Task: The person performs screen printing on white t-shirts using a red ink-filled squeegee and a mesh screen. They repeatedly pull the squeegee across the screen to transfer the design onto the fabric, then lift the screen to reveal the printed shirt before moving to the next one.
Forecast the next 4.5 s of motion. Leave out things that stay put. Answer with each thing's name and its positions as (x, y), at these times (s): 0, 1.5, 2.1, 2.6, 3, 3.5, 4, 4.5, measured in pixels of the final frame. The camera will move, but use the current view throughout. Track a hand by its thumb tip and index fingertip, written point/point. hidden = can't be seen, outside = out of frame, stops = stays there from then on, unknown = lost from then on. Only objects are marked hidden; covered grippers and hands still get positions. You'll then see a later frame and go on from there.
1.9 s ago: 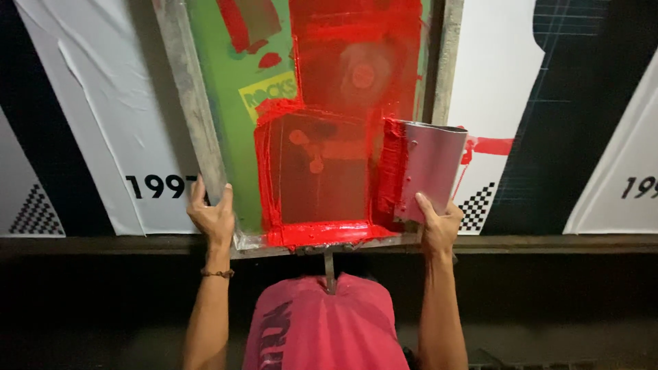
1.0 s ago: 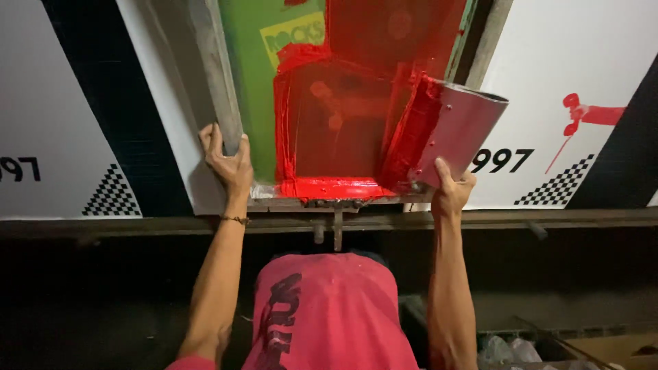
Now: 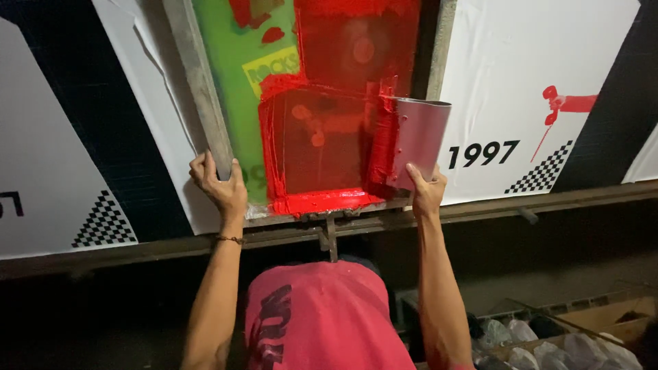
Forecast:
metal-handled squeegee with red ink: (413, 143) (417, 132) (359, 162) (308, 187) (308, 190) (322, 151) (324, 157) (321, 178)
left hand: (234, 163)/(213, 150) (230, 154)/(207, 142) (265, 168)/(227, 145) (277, 196)/(274, 182) (282, 200)/(277, 188) (286, 158)/(288, 140) (276, 171)/(292, 160) (277, 193)/(289, 181)
right hand: (400, 163)/(408, 169) (400, 153)/(408, 163) (382, 184)/(383, 172) (338, 189)/(341, 181) (342, 194)/(350, 187) (353, 159)/(362, 153) (353, 157)/(353, 162) (358, 177)/(350, 181)

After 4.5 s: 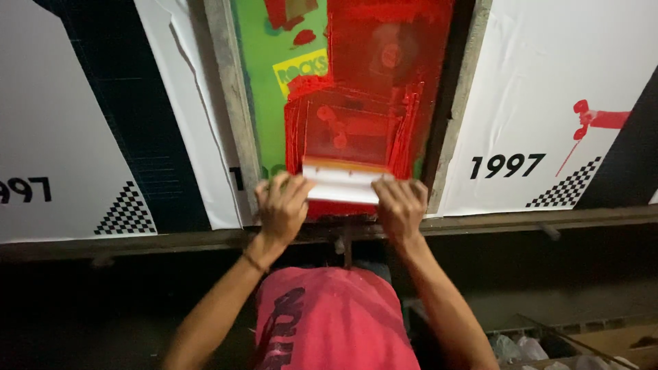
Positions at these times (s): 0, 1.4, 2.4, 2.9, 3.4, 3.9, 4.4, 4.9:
metal-handled squeegee with red ink: (344, 181) (350, 154) (356, 133) (345, 205) (344, 218) (344, 220) (389, 181) (437, 156)
left hand: (299, 193)/(312, 182) (305, 164)/(316, 155) (305, 139)/(321, 134) (302, 214)/(316, 210) (309, 228)/(317, 223) (315, 233)/(318, 219) (281, 172)/(270, 154) (260, 166)/(239, 149)
right hand: (382, 182)/(375, 185) (381, 155)/(379, 159) (388, 136)/(385, 142) (370, 203)/(369, 204) (370, 215)/(369, 216) (372, 220)/(380, 219) (411, 194)/(412, 190) (424, 168)/(431, 174)

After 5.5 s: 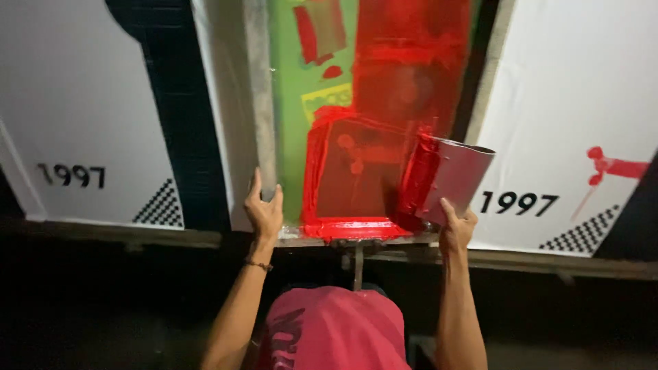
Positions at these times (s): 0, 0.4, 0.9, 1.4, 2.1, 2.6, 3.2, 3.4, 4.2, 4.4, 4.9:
wood-framed green and red printing screen: (370, 113) (371, 114) (373, 117) (376, 118) (359, 120) (335, 124) (330, 123) stops
metal-handled squeegee with red ink: (448, 181) (448, 179) (470, 182) (480, 180) (463, 187) (432, 186) (412, 187) (406, 188) (416, 171) (422, 169) (407, 170)
left hand: (277, 188)/(259, 171) (276, 190)/(256, 171) (275, 178)/(254, 166) (274, 179)/(255, 165) (261, 171)/(239, 161) (242, 172)/(219, 161) (241, 171)/(225, 161) (242, 172)/(226, 161) (239, 162)/(223, 147) stops
right hand: (435, 199)/(440, 210) (438, 195)/(442, 210) (454, 202)/(455, 215) (465, 200)/(468, 207) (441, 200)/(443, 216) (414, 201)/(415, 216) (401, 196)/(405, 211) (397, 197)/(402, 213) (398, 180)/(398, 201) (403, 183)/(404, 201) (395, 181)/(398, 199)

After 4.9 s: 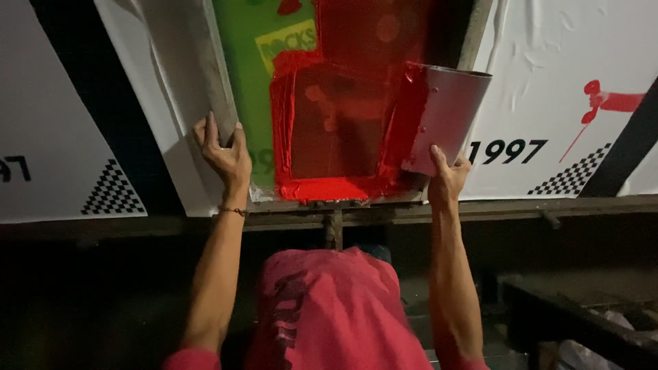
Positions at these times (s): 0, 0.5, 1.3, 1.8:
metal-handled squeegee with red ink: (442, 121) (380, 164) (342, 177) (340, 130)
left hand: (236, 126)/(215, 110) (309, 161)/(274, 130) (314, 185)/(312, 172) (292, 131)/(308, 121)
right hand: (427, 135)/(432, 155) (402, 172)/(411, 175) (385, 179)/(394, 170) (379, 137)/(384, 138)

